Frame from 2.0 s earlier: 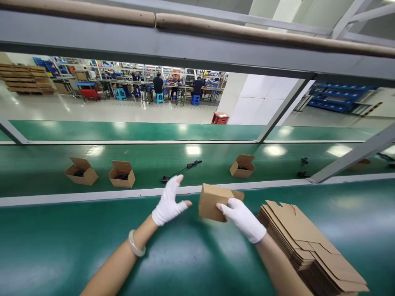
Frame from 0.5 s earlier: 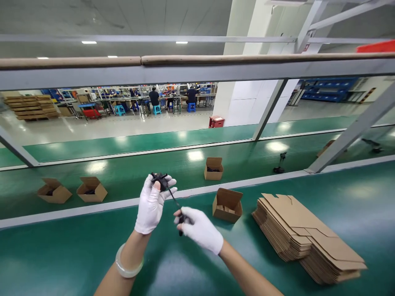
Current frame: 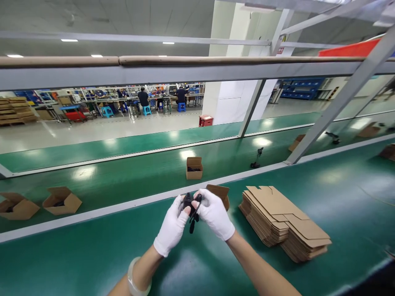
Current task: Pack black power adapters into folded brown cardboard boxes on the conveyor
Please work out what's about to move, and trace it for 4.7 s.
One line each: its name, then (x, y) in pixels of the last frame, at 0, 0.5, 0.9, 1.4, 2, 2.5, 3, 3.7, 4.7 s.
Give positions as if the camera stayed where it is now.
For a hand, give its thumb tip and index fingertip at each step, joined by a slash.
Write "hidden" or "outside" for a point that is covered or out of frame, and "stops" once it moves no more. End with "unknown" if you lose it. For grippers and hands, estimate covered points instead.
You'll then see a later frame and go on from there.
brown cardboard box: (219, 197) (214, 199) (224, 196) (224, 195) (199, 165) (207, 168) stops
black power adapter with cord: (191, 207) (215, 192) (218, 197) (219, 200) (187, 173) hidden hidden (104, 183) (104, 183)
brown cardboard box: (284, 212) (284, 212) (284, 212) (284, 212) (279, 209) (278, 208) (214, 201) (200, 229) (204, 231)
left hand: (191, 205)/(191, 194) (208, 195)/(210, 186) (209, 201)/(210, 189) (216, 211)/(214, 194) (185, 178)/(182, 168) unknown
right hand: (192, 197)/(196, 197) (215, 193)/(212, 190) (217, 202)/(216, 202) (219, 206)/(217, 206) (265, 186)/(271, 189) (272, 185)/(277, 185) (225, 183)/(219, 185) (197, 215)/(197, 217) (202, 227)/(201, 226)

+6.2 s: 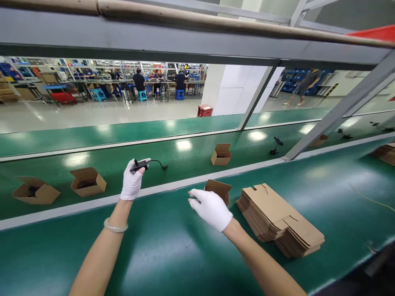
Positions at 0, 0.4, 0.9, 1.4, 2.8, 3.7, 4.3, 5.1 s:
brown cardboard box: (218, 192) (218, 192) (218, 192) (218, 192) (225, 199) (213, 199) (177, 165) (101, 178)
black power adapter with cord: (144, 164) (139, 177) (181, 205) (214, 188) hidden (211, 202) (177, 168) (100, 180)
brown cardboard box: (281, 212) (281, 212) (281, 212) (281, 212) (281, 212) (274, 210) (272, 190) (190, 211)
left hand: (144, 167)/(142, 161) (131, 171)/(143, 162) (174, 198)/(178, 188) (201, 194)/(195, 178) (212, 198)/(211, 187) (199, 194)/(203, 185) (172, 160)/(168, 157) (186, 201)/(182, 185)
right hand: (191, 198)/(190, 195) (138, 243)/(137, 221) (181, 200)/(176, 190) (216, 182)/(215, 184) (206, 201)/(211, 203) (263, 190)/(269, 194) (275, 170)/(273, 169) (212, 185)/(202, 176)

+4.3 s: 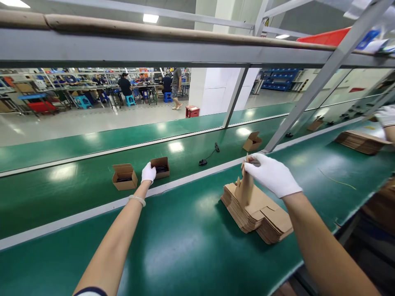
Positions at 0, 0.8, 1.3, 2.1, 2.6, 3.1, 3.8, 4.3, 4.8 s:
brown cardboard box: (160, 168) (67, 191) stops
black power adapter with cord: (161, 170) (64, 193) stops
brown cardboard box: (246, 183) (166, 213) (168, 244) (162, 240) (138, 209) (187, 195) (187, 200) (195, 207) (195, 207)
black power adapter with cord: (209, 156) (209, 156) (209, 156) (209, 156) (209, 156) (154, 176) (117, 161) (112, 185) (166, 207)
left hand: (157, 163)/(154, 160) (166, 203)/(164, 187) (175, 228)/(171, 199) (170, 237)/(163, 225) (153, 209)/(145, 197) (149, 183)/(143, 175) (115, 159)/(115, 153) (92, 182)/(104, 174) (163, 205)/(166, 193)
right hand: (247, 164)/(247, 162) (190, 184)/(182, 176) (168, 219)/(171, 221) (173, 220)/(163, 211) (176, 191)/(174, 196) (191, 202)/(185, 202) (188, 198)/(189, 202) (137, 230)/(132, 226) (171, 198)/(170, 202)

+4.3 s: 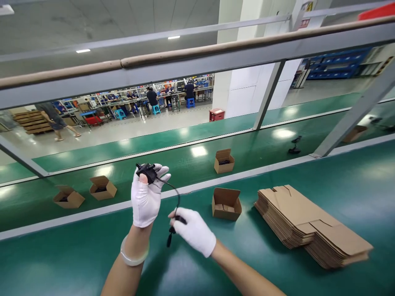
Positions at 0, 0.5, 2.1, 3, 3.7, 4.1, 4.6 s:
brown cardboard box: (226, 204) (226, 204) (228, 204) (228, 200) (193, 167) stops
black power adapter with cord: (153, 178) (197, 205) (219, 203) (224, 204) (126, 184) stops
brown cardboard box: (310, 217) (310, 217) (310, 217) (310, 217) (260, 210) (227, 205) (204, 221)
left hand: (144, 172)/(150, 167) (196, 199)/(197, 190) (219, 209)/(216, 196) (214, 202)/(213, 195) (197, 177)/(186, 167) (228, 213)/(215, 187) (202, 214)/(194, 193)
right hand: (171, 220)/(167, 217) (202, 194)/(202, 199) (216, 215)/(221, 214) (219, 214)/(220, 214) unknown

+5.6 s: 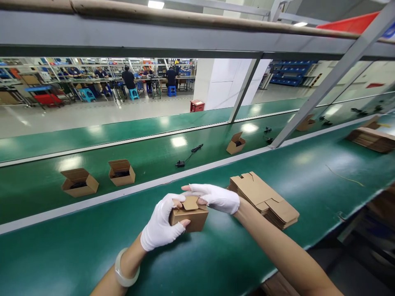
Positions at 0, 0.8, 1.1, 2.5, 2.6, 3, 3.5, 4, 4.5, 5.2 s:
brown cardboard box: (190, 215) (165, 188) (200, 188) (210, 193) (210, 193) (210, 193) (211, 189) (207, 190) (210, 190) (192, 178)
black power adapter with cord: (188, 156) (188, 156) (188, 156) (163, 191) (170, 194) (204, 181) (203, 189) (201, 191) (202, 193) (190, 181)
left hand: (187, 220)/(181, 208) (168, 194)/(160, 181) (174, 192)/(167, 174) (146, 179)/(149, 174) (163, 188)/(163, 181) (191, 187)/(187, 176) (199, 192)/(200, 180) (195, 193)/(196, 181) (196, 195)/(195, 182) (190, 186)/(185, 174)
right hand: (196, 205)/(181, 191) (195, 188)/(191, 194) (195, 189)/(191, 190) (172, 193)/(171, 186) (176, 191)/(174, 185) (206, 177)/(207, 178) (205, 187)/(204, 187) (203, 193)/(203, 193) (202, 196)/(201, 194) (219, 176)/(216, 178)

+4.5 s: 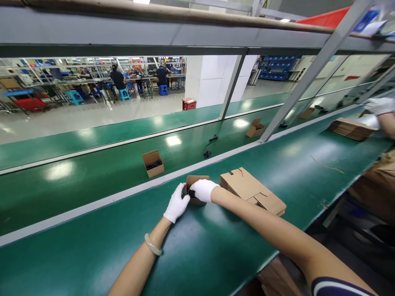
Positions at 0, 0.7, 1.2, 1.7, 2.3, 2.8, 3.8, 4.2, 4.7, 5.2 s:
brown cardboard box: (197, 190) (180, 179) (161, 160) (150, 164) (27, 206) stops
black power adapter with cord: (192, 192) (180, 182) (162, 163) (138, 171) (18, 212) stops
brown cardboard box: (253, 190) (253, 190) (251, 190) (256, 191) (186, 188) (162, 199) (148, 228) (148, 221) (153, 230) (138, 197)
left hand: (188, 195)/(187, 182) (181, 186)/(176, 175) (161, 166)/(154, 158) (160, 170)/(157, 169) (200, 222)/(180, 176) (168, 202)/(166, 187) (150, 229)/(149, 209) (151, 232)/(145, 223) (151, 238)/(148, 224) (142, 208)/(129, 188)
right hand: (194, 195)/(193, 193) (209, 175)/(206, 176) (241, 170)/(245, 172) (242, 166)/(248, 167) (189, 166)/(186, 165) (170, 174)/(176, 175) (145, 217)/(151, 219) (149, 207)/(142, 200) (149, 225)/(155, 223) (155, 197)/(153, 199)

